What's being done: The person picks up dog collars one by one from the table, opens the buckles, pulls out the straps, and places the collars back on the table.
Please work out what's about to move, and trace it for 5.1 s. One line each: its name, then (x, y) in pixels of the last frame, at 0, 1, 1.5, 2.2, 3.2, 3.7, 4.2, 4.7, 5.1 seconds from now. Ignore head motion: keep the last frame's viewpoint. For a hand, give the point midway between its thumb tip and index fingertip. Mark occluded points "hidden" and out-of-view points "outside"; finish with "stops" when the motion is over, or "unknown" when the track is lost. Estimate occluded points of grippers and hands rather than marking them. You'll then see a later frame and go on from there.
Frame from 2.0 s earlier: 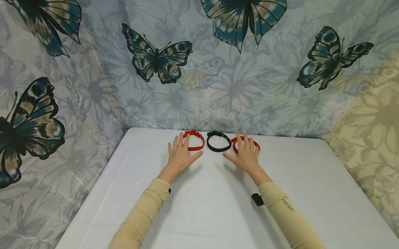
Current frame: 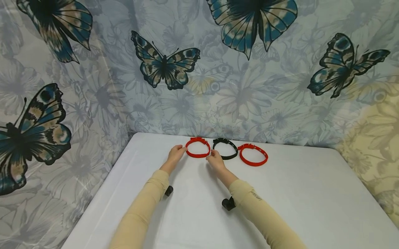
red dog collar: (198, 147) (197, 151) (201, 159) (215, 177) (221, 194) (221, 196) stops
left hand: (190, 147) (191, 152) (194, 160) (206, 181) (212, 198) (212, 198) (213, 194) stops
right hand: (215, 154) (214, 153) (218, 163) (233, 181) (241, 197) (242, 196) (242, 196) (241, 195) (238, 190)

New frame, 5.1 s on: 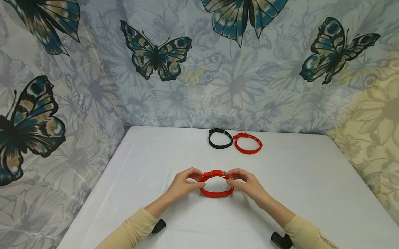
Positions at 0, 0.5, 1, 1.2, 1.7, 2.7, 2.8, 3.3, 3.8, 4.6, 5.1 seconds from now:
left hand: (210, 180) (215, 178) (219, 178) (219, 179) (221, 181) (221, 182) (221, 182) (221, 183) (222, 183) (221, 182) (223, 179)
right hand: (232, 178) (232, 179) (232, 179) (230, 177) (225, 180) (226, 181) (227, 181) (225, 182) (224, 183) (227, 177) (228, 172)

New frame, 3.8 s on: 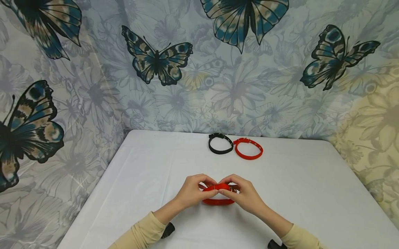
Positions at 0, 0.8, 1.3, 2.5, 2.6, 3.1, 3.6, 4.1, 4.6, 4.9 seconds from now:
red dog collar: (219, 194) (218, 193) (218, 193) (213, 194) (212, 193) (211, 193) (211, 194) (210, 195) (211, 197) (214, 199)
left hand: (223, 189) (221, 188) (224, 185) (224, 182) (224, 182) (225, 183) (224, 182) (219, 180) (218, 180) (217, 183)
right hand: (225, 190) (228, 183) (228, 178) (231, 170) (231, 171) (229, 171) (229, 172) (229, 187) stops

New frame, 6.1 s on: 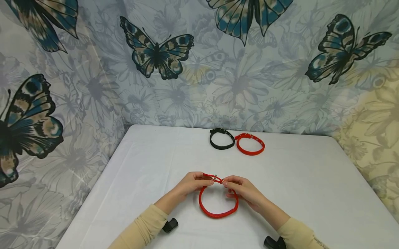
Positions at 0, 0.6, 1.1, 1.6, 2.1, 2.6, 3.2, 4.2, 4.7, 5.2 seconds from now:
red dog collar: (218, 198) (221, 199) (223, 200) (223, 202) (224, 202) (224, 202) (225, 202) (226, 205) (224, 183) (226, 166)
left hand: (218, 183) (216, 182) (218, 184) (218, 185) (219, 185) (219, 186) (217, 184) (210, 175) (197, 162) (192, 152)
right hand: (228, 183) (230, 183) (229, 183) (229, 182) (229, 182) (228, 182) (233, 182) (243, 175) (260, 162) (268, 156)

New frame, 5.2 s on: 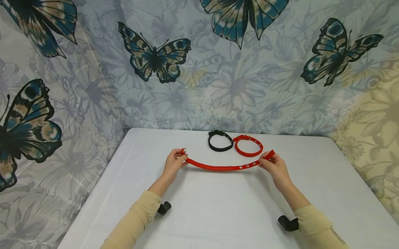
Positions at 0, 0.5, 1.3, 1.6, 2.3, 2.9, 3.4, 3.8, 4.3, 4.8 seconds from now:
left hand: (190, 154) (190, 156) (181, 156) (179, 158) (179, 162) (181, 159) (192, 160) (202, 154) (209, 146) (212, 142)
right hand: (266, 157) (269, 159) (274, 168) (274, 171) (274, 171) (271, 168) (258, 161) (247, 155) (241, 149) (238, 148)

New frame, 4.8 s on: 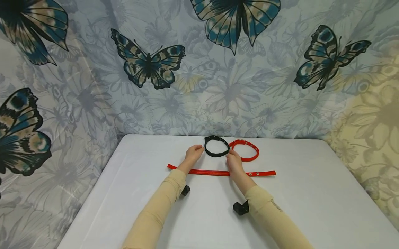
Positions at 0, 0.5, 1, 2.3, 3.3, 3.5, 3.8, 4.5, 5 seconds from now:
black dog collar: (217, 146) (217, 146) (214, 147) (214, 156) (213, 185) (212, 190) (213, 192) stops
left hand: (208, 147) (212, 146) (210, 147) (209, 162) (205, 194) (204, 196) stops
right hand: (235, 153) (233, 151) (232, 149) (232, 162) (232, 192) (231, 196) stops

